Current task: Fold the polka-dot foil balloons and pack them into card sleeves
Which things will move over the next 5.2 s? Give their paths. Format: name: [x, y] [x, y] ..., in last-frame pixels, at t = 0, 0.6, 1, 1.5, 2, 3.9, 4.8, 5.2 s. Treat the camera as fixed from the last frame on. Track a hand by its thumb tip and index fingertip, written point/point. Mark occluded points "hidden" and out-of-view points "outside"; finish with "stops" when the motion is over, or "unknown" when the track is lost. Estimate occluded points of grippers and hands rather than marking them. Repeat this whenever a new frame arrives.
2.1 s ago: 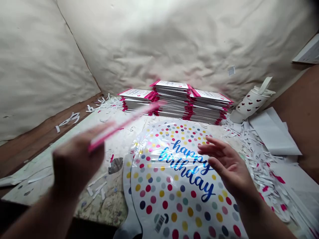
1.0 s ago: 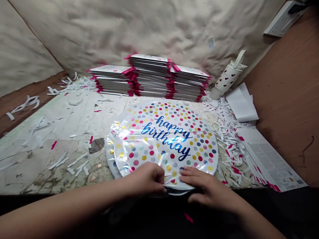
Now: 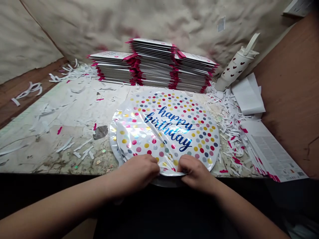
polka-dot foil balloon: [167, 130] [167, 128] [167, 127] [165, 134] [168, 110] [144, 110] [207, 65] [165, 145]
right hand: [179, 176]/[176, 172] [180, 176]/[178, 158] [173, 158]/[174, 163] [210, 156]/[202, 142] [212, 116]/[208, 121] [135, 133]/[122, 117] [217, 80]/[213, 74] [185, 162]/[174, 160]

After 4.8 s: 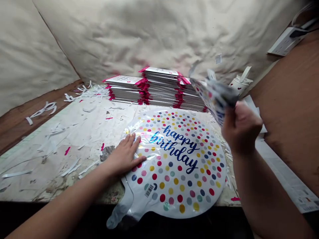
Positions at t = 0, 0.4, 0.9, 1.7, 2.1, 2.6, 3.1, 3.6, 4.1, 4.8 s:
polka-dot foil balloon: [214, 96] [174, 166] [177, 166] [176, 161] [177, 161] [176, 160] [176, 153] [175, 152] [181, 159] [180, 154]
left hand: [145, 156]/[140, 138] [157, 138]/[162, 132] [189, 161]/[192, 147] [161, 142]/[165, 143] [147, 132]/[143, 121] [193, 161]/[197, 150] [164, 156]/[170, 144] [183, 187]/[179, 160] [167, 171]/[177, 158] [170, 158]/[165, 166]
right hand: [226, 111]/[221, 104] [196, 187]/[185, 185] [204, 189]/[194, 186] [206, 178]/[199, 182] [209, 183]/[197, 179] [209, 170]/[206, 173] [198, 148]/[200, 155] [190, 163]/[194, 144] [199, 179]/[200, 163] [192, 154]/[189, 157]

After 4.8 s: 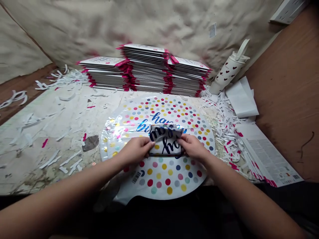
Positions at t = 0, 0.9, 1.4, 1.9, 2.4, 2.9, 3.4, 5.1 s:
polka-dot foil balloon: [166, 141] [167, 134] [165, 144] [162, 160] [166, 156] [207, 123] hidden [182, 133]
pink and white card sleeve: [267, 153] [267, 153] [269, 150] [182, 133] [181, 131] [178, 144] [149, 169] [189, 127]
left hand: [155, 146]/[150, 154] [164, 136]/[162, 136] unknown
right hand: [179, 141]/[176, 143] [205, 147]/[214, 122] [302, 165]/[291, 148] [175, 164]/[171, 128] [175, 153]/[171, 152] [209, 126]/[208, 123] unknown

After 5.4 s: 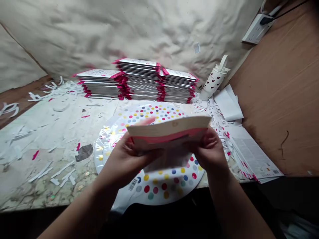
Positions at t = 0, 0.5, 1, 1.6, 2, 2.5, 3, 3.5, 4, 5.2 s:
pink and white card sleeve: [168, 138] [169, 174] [173, 176] [164, 159] [164, 125] [151, 151] [149, 145] [150, 143] [147, 148] [168, 160]
left hand: [161, 153]/[159, 136] [160, 159]/[157, 174] [163, 160]/[161, 178] [157, 155]/[158, 172] [148, 135]/[135, 107] [133, 170]/[146, 162] [147, 165]/[147, 167] [135, 172]/[145, 159] [143, 161]/[145, 163] [155, 149]/[153, 158]
right hand: [184, 143]/[186, 134] [164, 156]/[159, 157] [169, 157]/[165, 159] [187, 145]/[189, 127] [178, 134]/[177, 125] [170, 168]/[159, 163] [163, 161]/[165, 167] [163, 165]/[155, 157] [154, 173]/[148, 166] [194, 166]/[191, 157]

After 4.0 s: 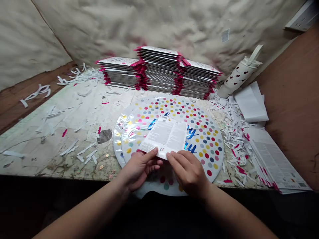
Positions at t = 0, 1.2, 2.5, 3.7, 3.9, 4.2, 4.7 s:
pink and white card sleeve: [165, 138] [189, 152] [158, 50] stops
polka-dot foil balloon: [170, 138] [170, 138] [170, 138] [172, 131] [172, 131] [174, 132] [170, 139]
left hand: [159, 150]/[161, 153] [176, 140]/[173, 148] unknown
right hand: [172, 164]/[166, 156] [214, 163]/[210, 154] [196, 180]/[185, 169] [183, 153]/[181, 160] [186, 153]/[185, 159] [189, 152]/[187, 157] [198, 181]/[186, 158]

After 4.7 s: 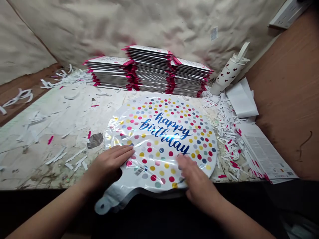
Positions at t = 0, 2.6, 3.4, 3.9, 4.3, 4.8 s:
polka-dot foil balloon: [163, 139] [143, 115] [178, 94] [165, 134] [166, 147] [168, 145]
right hand: [193, 180]/[180, 158] [134, 141]/[119, 124] [189, 97]/[183, 98] [183, 152]/[173, 147] [188, 165]/[177, 161] [193, 163]/[182, 158]

